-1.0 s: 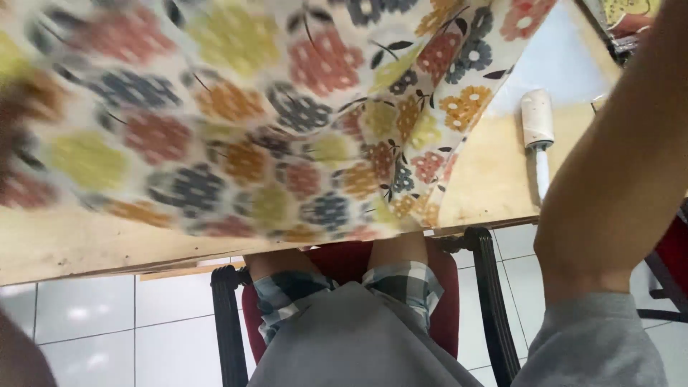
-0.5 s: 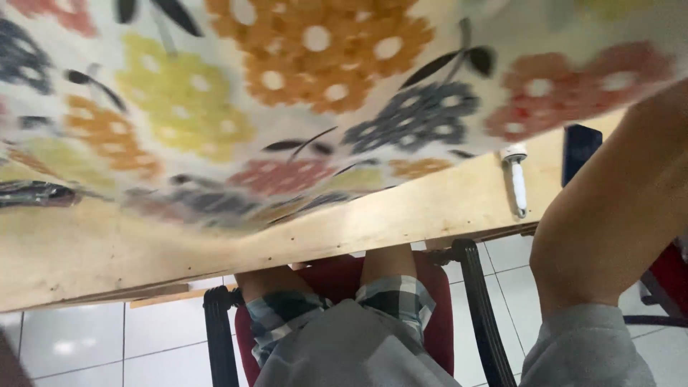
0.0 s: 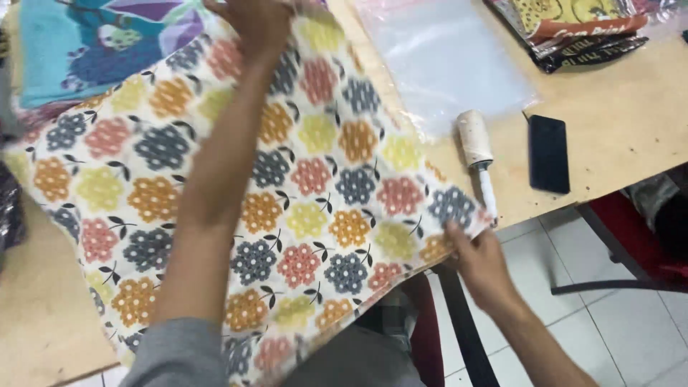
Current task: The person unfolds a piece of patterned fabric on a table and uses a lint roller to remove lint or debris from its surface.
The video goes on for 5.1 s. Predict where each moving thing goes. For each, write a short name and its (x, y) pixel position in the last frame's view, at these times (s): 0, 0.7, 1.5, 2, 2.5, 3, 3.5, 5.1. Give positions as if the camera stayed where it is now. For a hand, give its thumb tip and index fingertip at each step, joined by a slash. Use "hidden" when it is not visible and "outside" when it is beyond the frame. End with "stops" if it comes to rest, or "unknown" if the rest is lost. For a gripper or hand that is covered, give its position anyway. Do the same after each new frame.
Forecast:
floral patterned fabric: (258, 199) (283, 175) (281, 176) (264, 193) (245, 207) (244, 200) (239, 203) (242, 174)
right hand: (453, 223)/(441, 223) (443, 226)/(461, 233) (430, 190)/(453, 191) (432, 126)/(442, 132) (304, 49)/(316, 29) (344, 286)/(377, 275) (335, 284)/(342, 284) (495, 161)/(518, 177)

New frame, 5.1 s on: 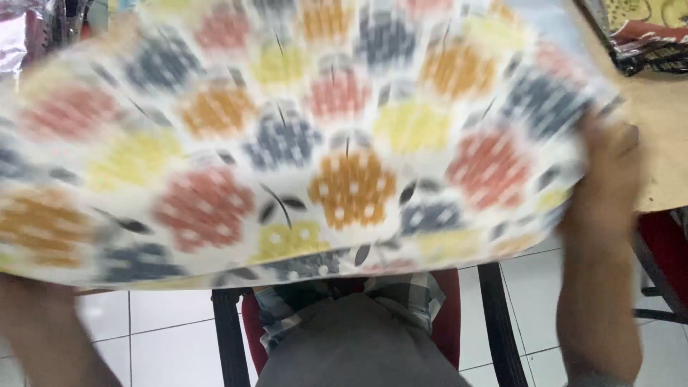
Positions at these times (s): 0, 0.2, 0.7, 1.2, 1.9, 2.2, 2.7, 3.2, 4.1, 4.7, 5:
floral patterned fabric: (306, 124) (307, 160) (319, 198) (320, 186) (313, 151) stops
white lint roller: (553, 160) (553, 160) (553, 160) (553, 160) (553, 160) (553, 160) (553, 160) (553, 160) (538, 138) (362, 170) (405, 150)
left hand: (10, 245)/(32, 205) (133, 281)/(137, 266) (170, 339)/(176, 354) (182, 338)/(177, 363) (161, 271)/(150, 274) (238, 96)/(221, 79) (215, 68)/(185, 53) (205, 65)/(185, 53) (277, 87)/(262, 62) (315, 130)/(303, 97) (321, 131)/(303, 95)
right hand: (571, 135)/(589, 155) (493, 219)/(483, 226) (494, 276)/(491, 288) (489, 271)/(484, 281) (476, 248)/(485, 241) (381, 83)/(388, 62) (384, 58)/(400, 35) (467, 62)/(472, 47) (516, 155)/(525, 157) (356, 171)/(367, 173) (391, 143)/(409, 160)

